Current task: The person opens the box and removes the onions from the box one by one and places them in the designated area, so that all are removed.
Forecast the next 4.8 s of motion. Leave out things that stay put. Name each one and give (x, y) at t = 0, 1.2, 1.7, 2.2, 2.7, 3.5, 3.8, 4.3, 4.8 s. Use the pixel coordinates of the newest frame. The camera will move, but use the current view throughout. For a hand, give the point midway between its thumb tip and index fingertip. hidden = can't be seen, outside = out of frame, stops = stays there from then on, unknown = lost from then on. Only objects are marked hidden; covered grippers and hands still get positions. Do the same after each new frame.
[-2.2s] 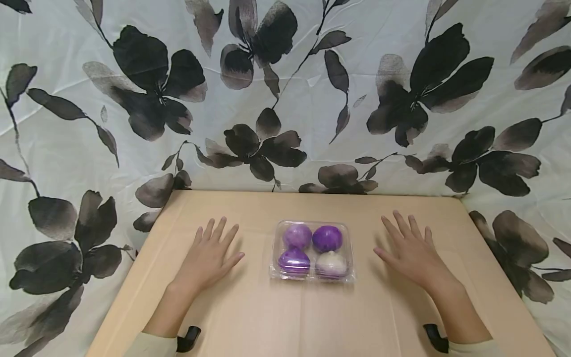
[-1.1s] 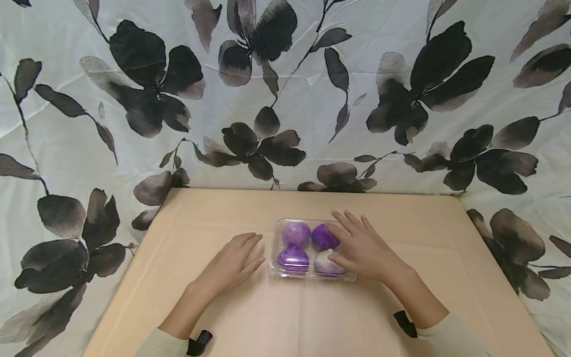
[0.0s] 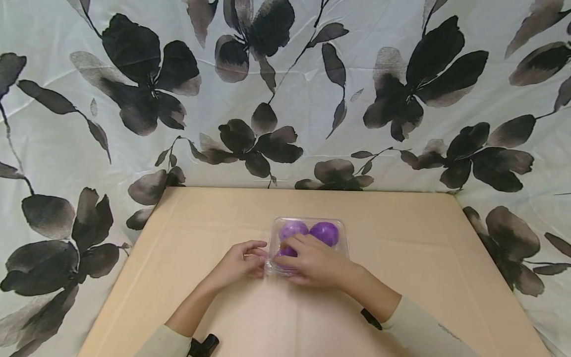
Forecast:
clear plastic clamshell box: (309, 248) (310, 249) (310, 250) (312, 245) (312, 242) (312, 242) (312, 242) (314, 238) (312, 235)
left hand: (263, 253) (264, 274) (262, 275) (266, 272) stops
right hand: (277, 272) (276, 269) (275, 269) (277, 261) (281, 257) (283, 244) (286, 236) (308, 217) (324, 202)

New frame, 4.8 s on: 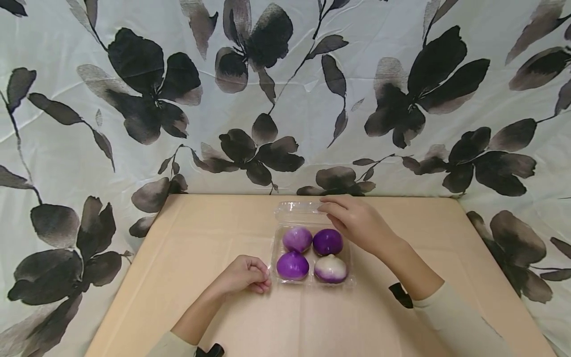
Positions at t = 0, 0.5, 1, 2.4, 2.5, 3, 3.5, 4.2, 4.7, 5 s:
dark purple onion: (327, 242) (327, 242) (327, 242) (327, 242) (327, 242) (327, 242) (327, 242) (327, 242) (327, 242) (320, 252)
left hand: (265, 281) (264, 282) (263, 284) (264, 285) (264, 285) (264, 285) (263, 286) (257, 292) stops
right hand: (323, 213) (340, 199) (349, 190) (342, 216) (342, 217) (346, 217) (350, 220) (336, 245) (326, 251) (322, 253)

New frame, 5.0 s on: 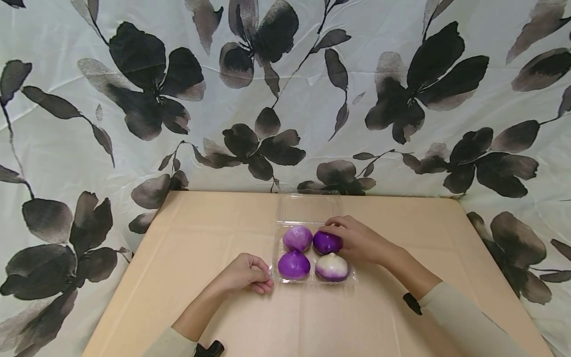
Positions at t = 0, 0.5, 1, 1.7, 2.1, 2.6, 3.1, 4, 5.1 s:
dark purple onion: (327, 241) (329, 237) (329, 236) (334, 229) (344, 219) (358, 206) (368, 197) (369, 195) (367, 201)
right hand: (327, 243) (326, 239) (326, 239) (331, 232) (342, 222) (358, 208) (369, 197) stops

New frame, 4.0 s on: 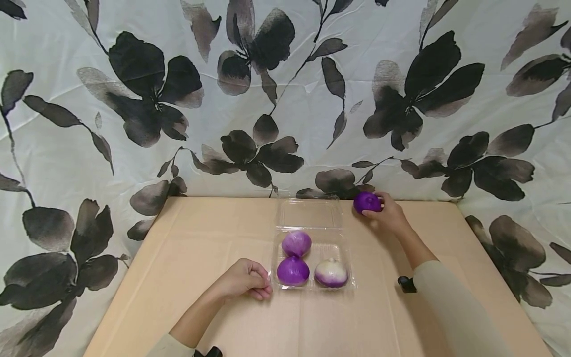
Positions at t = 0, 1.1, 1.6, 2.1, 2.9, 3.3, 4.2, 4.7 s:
right hand: (370, 203) (370, 206) (371, 206) (370, 203) (374, 203) (375, 205) (345, 236) (327, 255)

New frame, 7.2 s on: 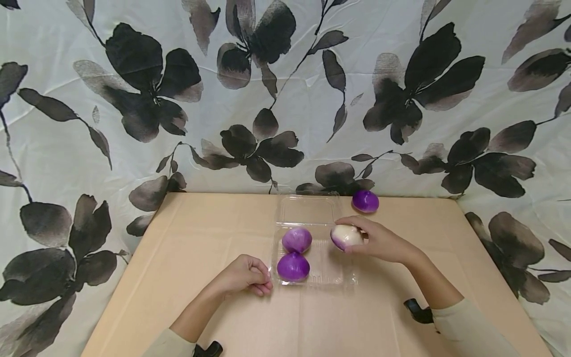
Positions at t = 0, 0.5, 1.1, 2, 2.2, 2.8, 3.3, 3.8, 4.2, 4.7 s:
white and purple onion: (346, 237) (366, 218) (391, 201) (399, 199) (397, 201) (394, 204) stops
right hand: (340, 238) (361, 217) (387, 198) (398, 195) stops

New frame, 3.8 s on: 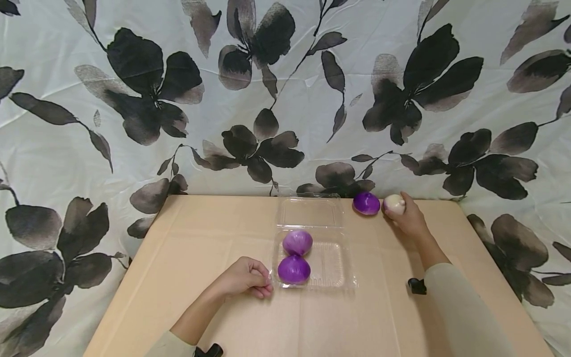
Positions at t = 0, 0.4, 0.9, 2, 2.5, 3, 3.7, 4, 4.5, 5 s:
right hand: (396, 201) (396, 202) (396, 199) (370, 196) (332, 210) (305, 227) (294, 241) stops

